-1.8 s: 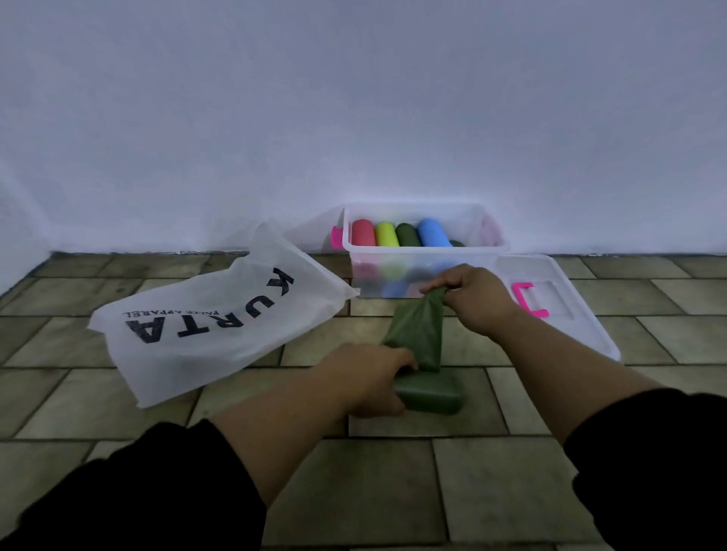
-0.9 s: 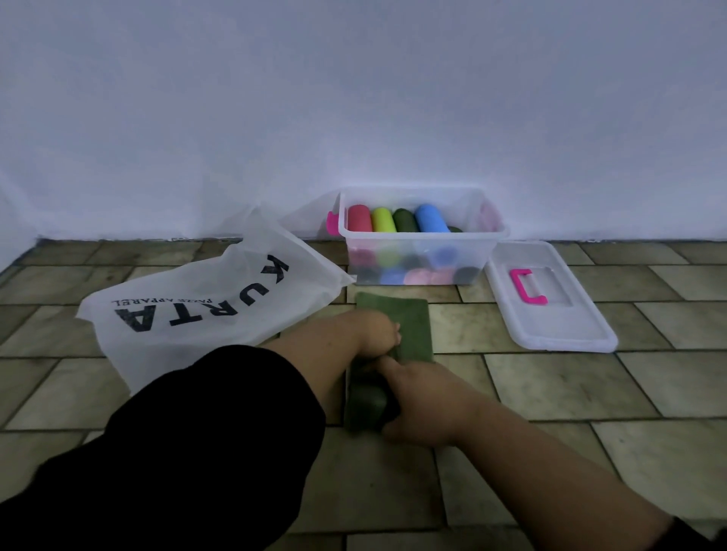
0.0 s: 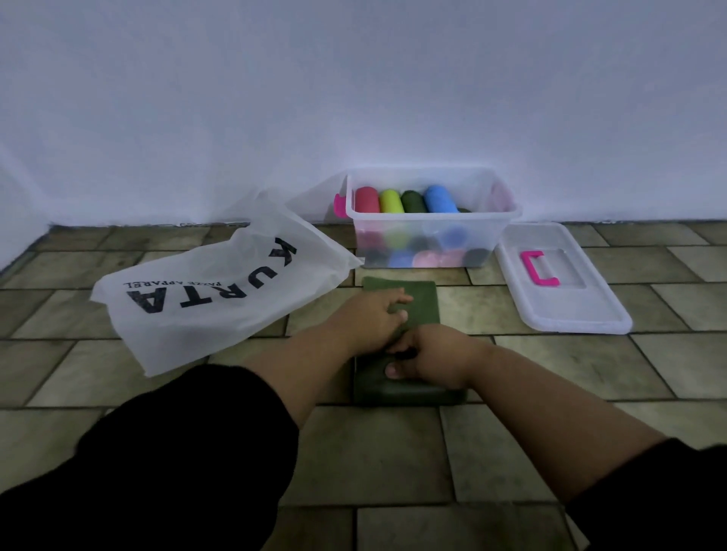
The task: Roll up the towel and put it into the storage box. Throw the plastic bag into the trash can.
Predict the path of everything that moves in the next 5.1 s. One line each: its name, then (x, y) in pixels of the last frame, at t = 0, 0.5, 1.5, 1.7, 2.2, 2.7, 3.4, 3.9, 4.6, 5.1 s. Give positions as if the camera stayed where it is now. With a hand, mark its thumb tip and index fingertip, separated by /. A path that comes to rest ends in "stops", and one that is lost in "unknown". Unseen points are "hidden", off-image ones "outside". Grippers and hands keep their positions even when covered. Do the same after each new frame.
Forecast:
dark green towel roll: (406, 347) (401, 346) (411, 342) (408, 332) (410, 339) (434, 303) (461, 199) (465, 199) stops
white KURTA plastic bag: (222, 289) (222, 289) (222, 289) (222, 289) (222, 289) (222, 289) (222, 289) (222, 289) (243, 304) (352, 352)
left hand: (405, 311)/(413, 296) (381, 366)/(392, 353) (410, 364)/(401, 336) (404, 327)/(393, 319) (400, 312)/(378, 306) (431, 262)/(400, 236) (434, 244)/(405, 193) (434, 244)/(405, 194) (352, 341)/(324, 306) (294, 344)/(221, 287)
right hand: (383, 371)/(379, 361) (410, 396)/(402, 347) (424, 338)/(426, 332) (412, 357)/(415, 326) (415, 330)/(420, 332) (442, 304)/(442, 286) (468, 194)/(476, 199) (437, 206)/(439, 210) (381, 305)/(405, 277) (439, 371)/(440, 366)

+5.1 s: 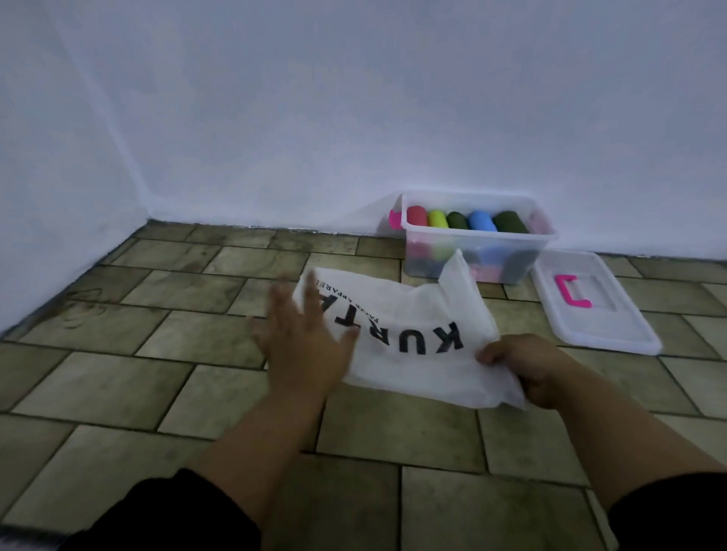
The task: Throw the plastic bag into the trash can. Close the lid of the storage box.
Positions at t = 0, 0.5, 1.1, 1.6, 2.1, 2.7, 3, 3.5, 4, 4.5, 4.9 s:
white KURTA plastic bag: (403, 337) (411, 316) (445, 323) (454, 343) (583, 383) outside outside outside outside outside hidden
left hand: (358, 324)/(307, 270) (399, 328)/(396, 334) (507, 340)/(489, 307) (463, 305)/(448, 280) (515, 413)/(489, 360) outside outside outside outside (641, 402)/(628, 364) (573, 390)/(561, 352)
right hand: (478, 363)/(478, 361) (373, 385)/(394, 326) (442, 393)/(469, 338) (448, 375)/(445, 330) (585, 421)/(583, 375) outside outside outside outside outside (643, 413)/(650, 403)

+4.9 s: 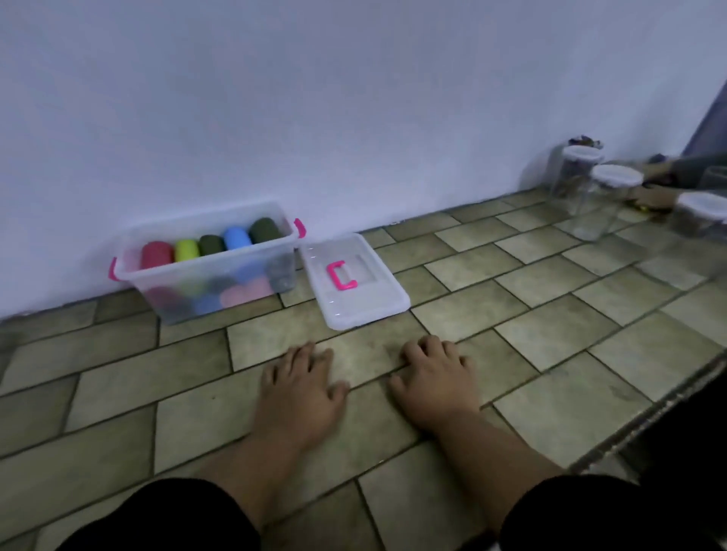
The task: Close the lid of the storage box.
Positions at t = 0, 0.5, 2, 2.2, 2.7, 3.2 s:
clear box lid with pink handle: (353, 279) (356, 277) (225, 247) stops
left hand: (343, 377)/(330, 343) (362, 330)/(330, 305) (125, 238)/(121, 258) (128, 244)/(115, 256) (166, 227)/(124, 217) (168, 226)/(121, 221)
right hand: (393, 372)/(404, 356) (385, 293)/(420, 287) (285, 204)/(284, 211) (283, 208)/(287, 214) (250, 208)/(260, 208) (261, 206)/(263, 206)

